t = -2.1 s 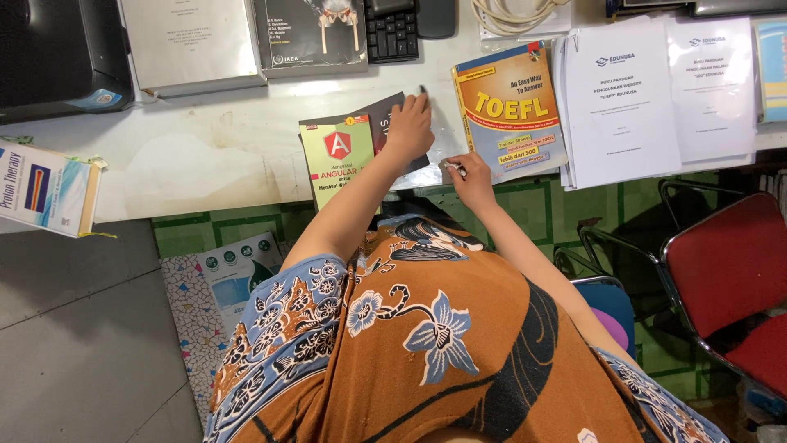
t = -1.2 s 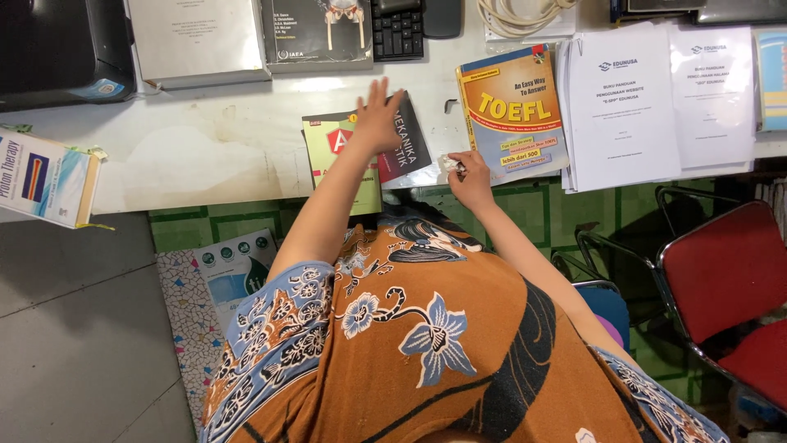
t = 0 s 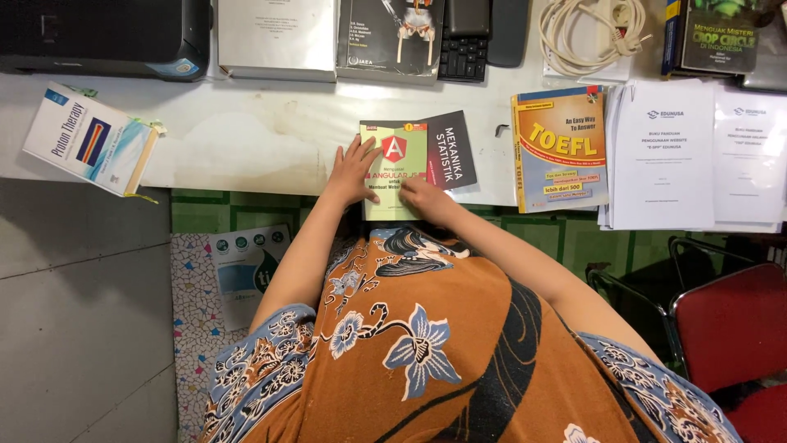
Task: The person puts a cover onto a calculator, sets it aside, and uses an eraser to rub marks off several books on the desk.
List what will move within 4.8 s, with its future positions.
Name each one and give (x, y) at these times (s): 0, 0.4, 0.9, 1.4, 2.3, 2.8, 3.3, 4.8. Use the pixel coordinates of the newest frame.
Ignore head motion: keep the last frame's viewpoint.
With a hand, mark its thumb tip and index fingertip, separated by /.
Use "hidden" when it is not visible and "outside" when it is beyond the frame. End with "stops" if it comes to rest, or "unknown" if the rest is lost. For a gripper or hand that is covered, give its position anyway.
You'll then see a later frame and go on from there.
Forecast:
green AngularJS book: (395, 169) (419, 153) stops
small white eraser: (402, 185) (423, 169) hidden hidden hidden hidden hidden (392, 124)
left hand: (375, 204)/(380, 148) (401, 190)/(400, 129) (403, 191)/(397, 134) (393, 194)/(396, 137) (387, 199)/(387, 134) (385, 200)/(384, 131) stops
right hand: (408, 202)/(402, 194) (425, 189)/(425, 181) (432, 165)/(430, 155) (422, 207)/(419, 199) (404, 190)/(397, 178) (428, 193)/(422, 185) (409, 156)/(403, 147) (400, 138)/(391, 126)

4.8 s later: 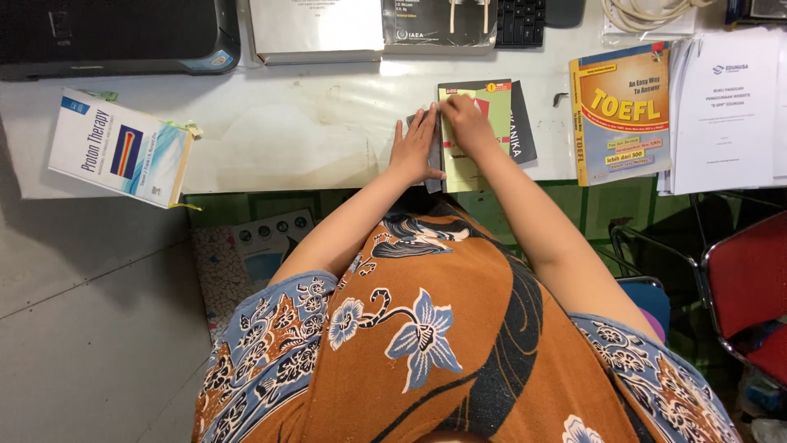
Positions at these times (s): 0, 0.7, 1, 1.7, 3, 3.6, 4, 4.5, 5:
small white eraser: (443, 102) (445, 90) (445, 85) (445, 91) hidden hidden hidden hidden (476, 181)
right hand: (452, 117)/(442, 104) (451, 142)/(445, 132) (452, 95)/(446, 84) (453, 110)/(445, 96) (460, 137)/(463, 139) (475, 109)/(472, 106) (459, 175)/(459, 174) (495, 112)/(492, 109) (481, 188)/(476, 182)

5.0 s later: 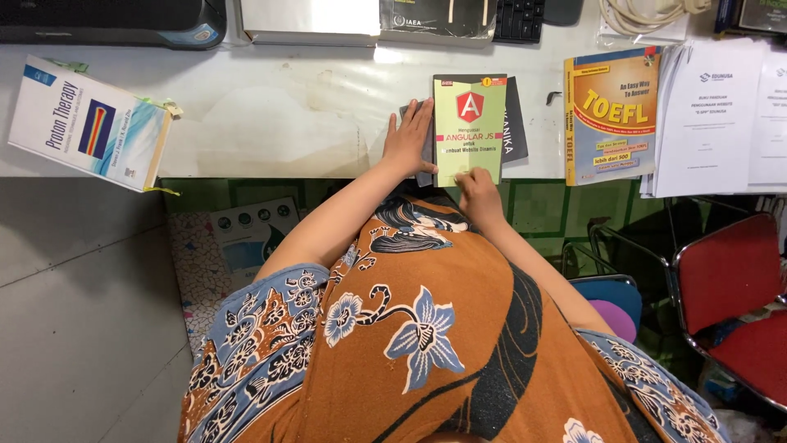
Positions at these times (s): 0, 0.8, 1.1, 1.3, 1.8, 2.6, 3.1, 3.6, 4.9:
green AngularJS book: (469, 129) (465, 130) (465, 130) (467, 130) (473, 126) (481, 119) (515, 56) (481, 131) (491, 134)
small white eraser: (460, 177) (467, 176) (483, 121) (493, 83) (504, 107) (523, 149) (563, 124) (546, 132) (508, 131)
left hand: (433, 176)/(430, 102) (434, 177)/(428, 104) (434, 178)/(429, 106) (435, 179)/(430, 106) (441, 173)/(436, 100) (470, 161)/(440, 88) (480, 106)/(492, 87) (473, 169)/(486, 161) (477, 174)/(453, 117)
right hand: (465, 184)/(460, 178) (470, 185)/(467, 175) (494, 146)/(487, 133) (494, 101)/(490, 88) (464, 142)/(464, 132) (525, 157)/(524, 149) (561, 128)/(563, 121) (548, 140)/(548, 132) (508, 138)/(507, 132)

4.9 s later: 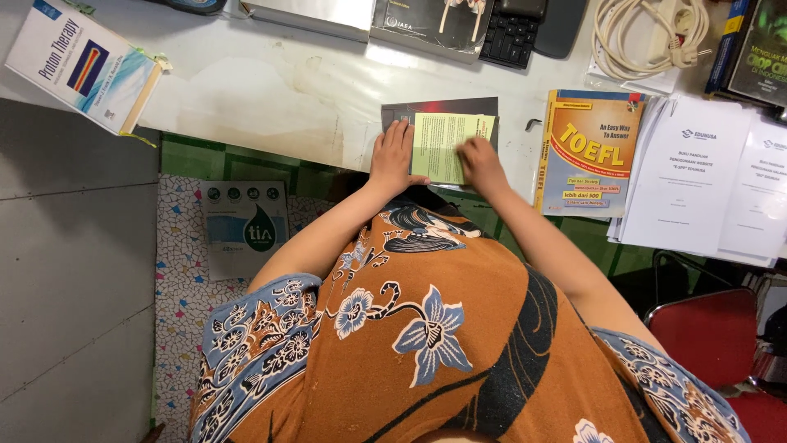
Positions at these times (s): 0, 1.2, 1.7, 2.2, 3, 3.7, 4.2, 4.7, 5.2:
small white eraser: (460, 148) hidden (417, 115) (414, 173) (408, 176) (404, 173) (461, 167) (464, 153) (467, 139)
left hand: (427, 184)/(410, 126) (393, 182)/(400, 149) (394, 183)/(398, 150) (389, 179)/(401, 157) (386, 161)/(400, 150) (391, 164)/(400, 143) (393, 188)/(393, 139) (387, 196)/(390, 141) (387, 197)/(393, 134)
right hand: (459, 154)/(459, 149) (419, 165)/(419, 160) (419, 123)/(417, 117) (418, 183)/(414, 174) (416, 189)/(408, 174) (406, 184)/(405, 176) (461, 166)/(464, 167) (419, 175)/(417, 166) (409, 166)/(407, 155)

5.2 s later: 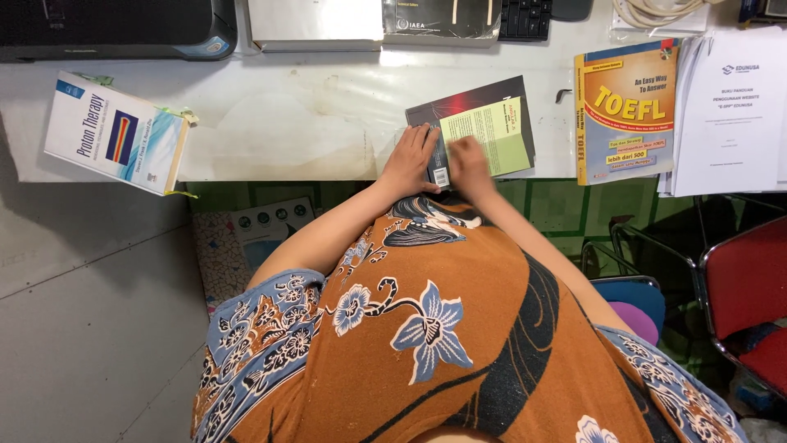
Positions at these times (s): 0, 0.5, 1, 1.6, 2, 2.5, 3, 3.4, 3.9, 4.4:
green AngularJS book: (477, 143) (472, 143) (484, 141) (486, 137) (477, 137) (481, 140) (481, 141) (475, 143) (477, 143) (493, 128)
small white eraser: (510, 118) (512, 103) (445, 122) (485, 116) (511, 112) (463, 152) (437, 173) (511, 156) (488, 164) hidden
left hand: (437, 193)/(434, 129) (439, 193)/(436, 131) (440, 194)/(439, 122) (439, 192)/(443, 120) (437, 190)/(440, 120) (435, 192)/(439, 119) (431, 190)/(438, 117) (434, 171)/(431, 112) (443, 144)/(440, 125) (464, 171)/(474, 164)
right hand: (454, 157)/(450, 147) (513, 112)/(511, 103) (445, 139)/(442, 127) (432, 144)/(431, 133) (511, 115)/(511, 112) (464, 161)/(460, 153) (440, 181)/(438, 176) (510, 161)/(509, 152) (496, 161)/(490, 155) (528, 142)/(519, 141)

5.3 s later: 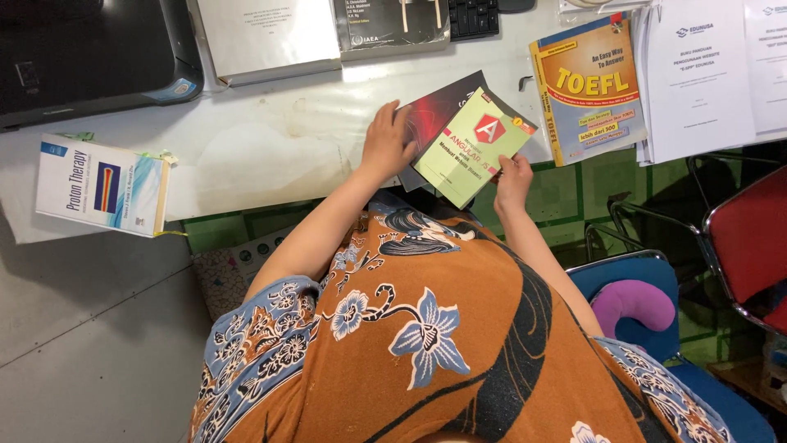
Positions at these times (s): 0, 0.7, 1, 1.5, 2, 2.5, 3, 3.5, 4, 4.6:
green AngularJS book: (476, 146) (579, 104) (572, 113) stops
small white eraser: hidden (628, 122) (569, 111) (477, 132) (409, 166) (454, 133) (480, 108) (391, 159) (430, 108) (455, 84)
left hand: (414, 144)/(409, 108) (403, 155)/(399, 114) (403, 160)/(394, 117) (400, 177)/(385, 126) (401, 179)/(382, 124) (403, 182)/(383, 127) (402, 183)/(386, 127) (399, 184)/(384, 120) (405, 185)/(386, 119) (405, 186)/(387, 121)
right hand: (507, 155)/(503, 154) (619, 117)/(620, 112) (567, 110)/(565, 106) (471, 130)/(476, 129) (415, 179)/(407, 169) (451, 139)/(447, 136) (484, 116)/(477, 108) (399, 173)/(390, 165) (428, 118)/(426, 111) (456, 93)/(450, 86)

